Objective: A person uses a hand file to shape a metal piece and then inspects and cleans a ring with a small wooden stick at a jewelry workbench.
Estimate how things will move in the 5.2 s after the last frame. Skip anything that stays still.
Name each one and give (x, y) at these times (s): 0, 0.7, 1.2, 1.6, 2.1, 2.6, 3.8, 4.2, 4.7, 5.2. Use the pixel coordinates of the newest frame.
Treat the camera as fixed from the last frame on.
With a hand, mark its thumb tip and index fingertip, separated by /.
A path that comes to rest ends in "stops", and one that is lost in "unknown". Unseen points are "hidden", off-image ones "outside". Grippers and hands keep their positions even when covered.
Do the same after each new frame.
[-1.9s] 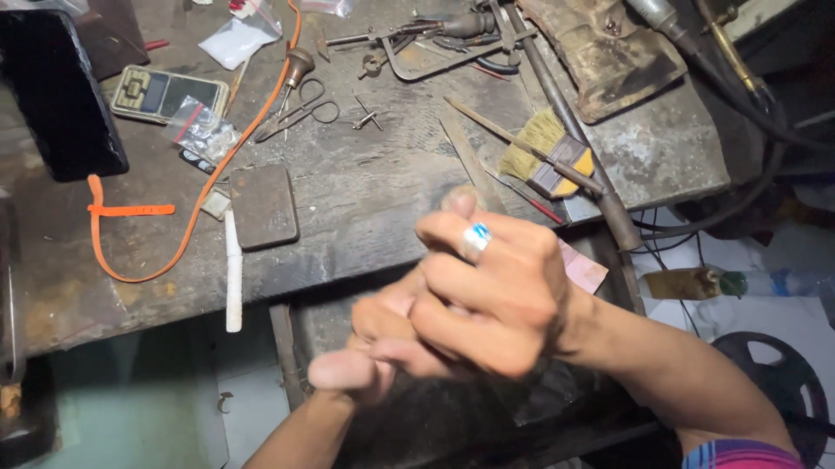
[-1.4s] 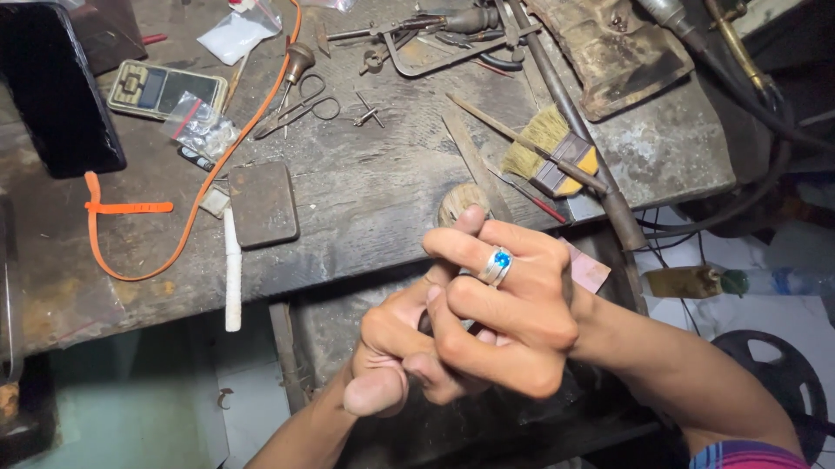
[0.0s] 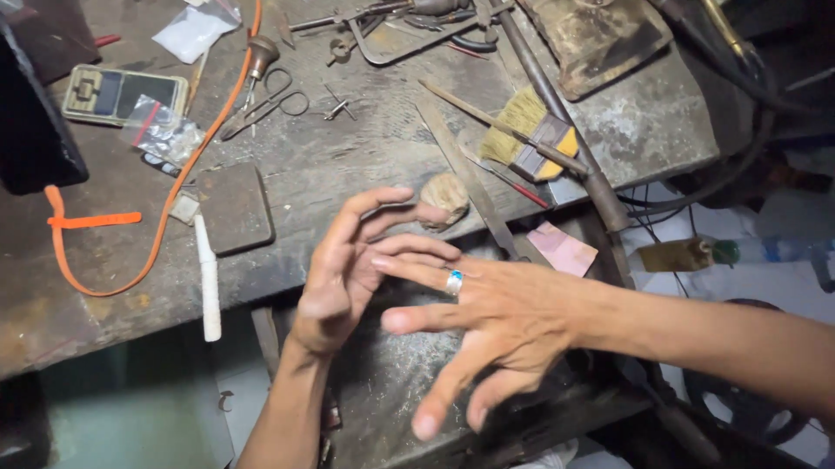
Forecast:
silver ring with blue stone: (454, 283) (419, 260) (390, 214) (404, 212) (425, 213) (430, 205) stops
slim hand file: (504, 128) (504, 128) (503, 124) (512, 225) (558, 198) (452, 256) (439, 228) (439, 241) (436, 221) (437, 214)
large flat file with wooden handle: (484, 208) (484, 208) (484, 208) (485, 208) (508, 176) stops
left hand: (380, 268)/(408, 205) (429, 274)/(420, 220) (401, 223)/(389, 206) (407, 224)/(408, 213) (437, 226)/(424, 199) (427, 215)/(426, 209) (423, 207)/(427, 210) stops
right hand: (469, 424)/(416, 421) (559, 403)/(401, 354) (532, 151)/(523, 138) (511, 283)/(546, 243) (570, 254)/(570, 232) (464, 321)/(464, 285) (440, 288)/(437, 256) (439, 301)/(435, 270) (439, 286)/(438, 251) (440, 280)/(440, 244)

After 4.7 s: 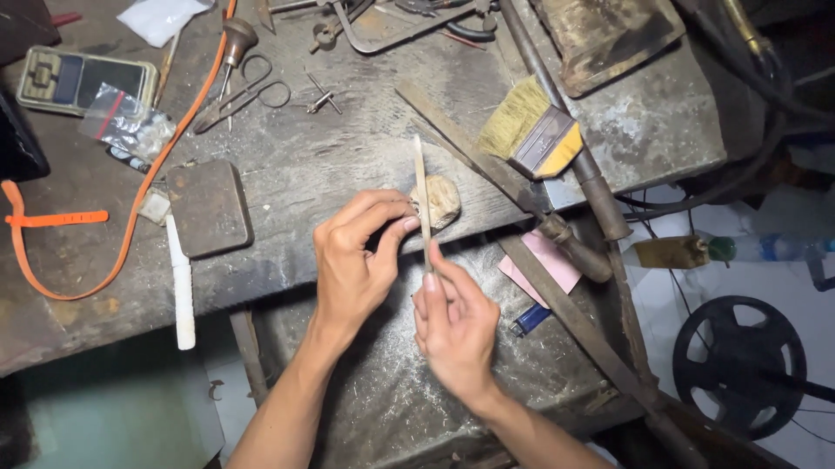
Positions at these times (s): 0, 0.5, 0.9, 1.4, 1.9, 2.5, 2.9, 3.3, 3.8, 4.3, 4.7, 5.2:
slim hand file: (425, 224) (426, 217) (426, 223) (429, 232) (429, 257) (425, 266) (426, 270) (424, 283) (426, 258) (428, 244) (428, 256) (428, 229)
right hand: (427, 292)/(428, 254) (428, 286)/(429, 248) (428, 292)/(429, 253) (429, 298)/(429, 261) (429, 319)/(432, 279) (423, 326)/(426, 290) (422, 331)/(427, 293) (420, 341)/(428, 302) (424, 318)/(425, 283) (425, 305)/(426, 268) (425, 319)/(423, 285) (427, 294)/(428, 257)

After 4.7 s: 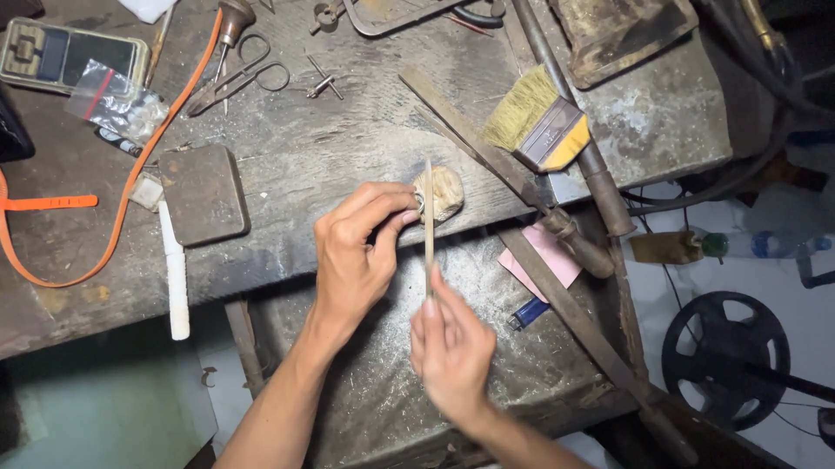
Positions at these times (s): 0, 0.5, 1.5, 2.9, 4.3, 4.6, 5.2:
slim hand file: (429, 249) (430, 221) (428, 209) (433, 265) (431, 275) (430, 229) (433, 270)
right hand: (425, 312)/(423, 278) (427, 287)/(429, 249) (431, 279)/(429, 241) (430, 319)/(433, 282) (428, 330)/(429, 295) (428, 295)/(432, 256) (426, 327)/(430, 291)

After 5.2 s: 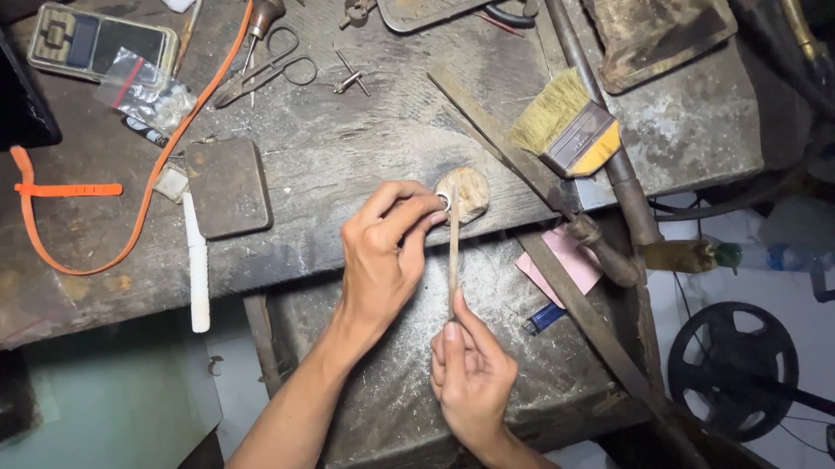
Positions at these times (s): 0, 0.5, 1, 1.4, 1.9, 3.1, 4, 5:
slim hand file: (454, 272) (454, 269) (455, 240) (453, 264) (454, 244) (454, 268) (455, 267) (455, 249)
right hand: (445, 329)/(450, 293) (445, 329)/(450, 290) (447, 303)/(451, 266) (447, 323)/(451, 287) (445, 308)/(450, 272) (449, 320)/(450, 287) (451, 320)/(451, 287) (450, 313)/(448, 282)

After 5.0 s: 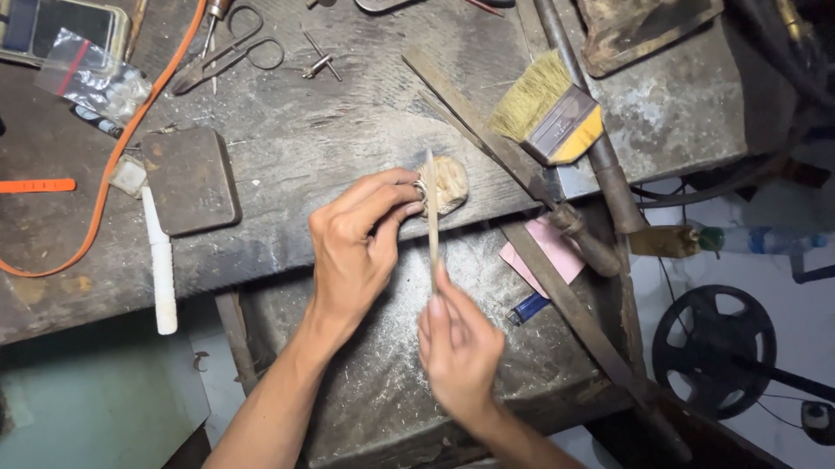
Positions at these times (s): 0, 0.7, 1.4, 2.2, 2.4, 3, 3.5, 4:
slim hand file: (433, 241) (435, 241) (431, 208) (443, 258) (427, 191) (437, 257) (434, 268) (432, 253)
right hand: (430, 307)/(427, 275) (434, 302)/(437, 263) (436, 280)/(437, 241) (444, 317)/(443, 284) (434, 265)/(436, 224) (435, 310)/(438, 273) (430, 321)/(428, 291) (428, 314)/(430, 279)

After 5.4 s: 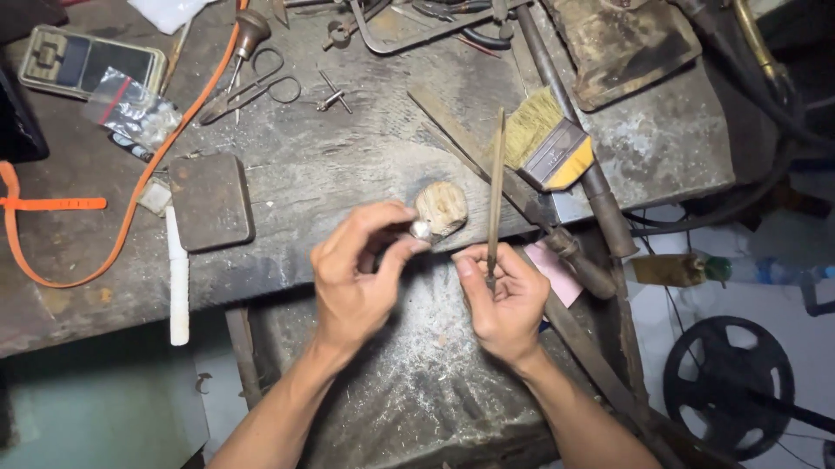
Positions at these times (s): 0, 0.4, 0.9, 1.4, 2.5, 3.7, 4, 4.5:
silver ring with blue stone: (421, 229) (455, 265) (506, 241) (513, 240) (504, 242) (464, 269) (458, 265) (445, 254)
slim hand file: (496, 202) (501, 198) (575, 174) (583, 175) (565, 179) (501, 222) (512, 221) (499, 215)
left hand: (421, 235)/(417, 221) (457, 258)/(462, 257) (407, 292)/(415, 286) (379, 314)/(397, 290) (427, 211)/(416, 192) (453, 268)/(451, 238) (445, 259)/(451, 240) (446, 263)/(439, 235)
right hand: (463, 261)/(461, 252) (462, 272)/(467, 253) (508, 248)/(512, 232) (510, 248)/(519, 232) (503, 251)/(511, 236) (459, 278)/(475, 259) (459, 280)/(483, 254) (479, 272)/(482, 246)

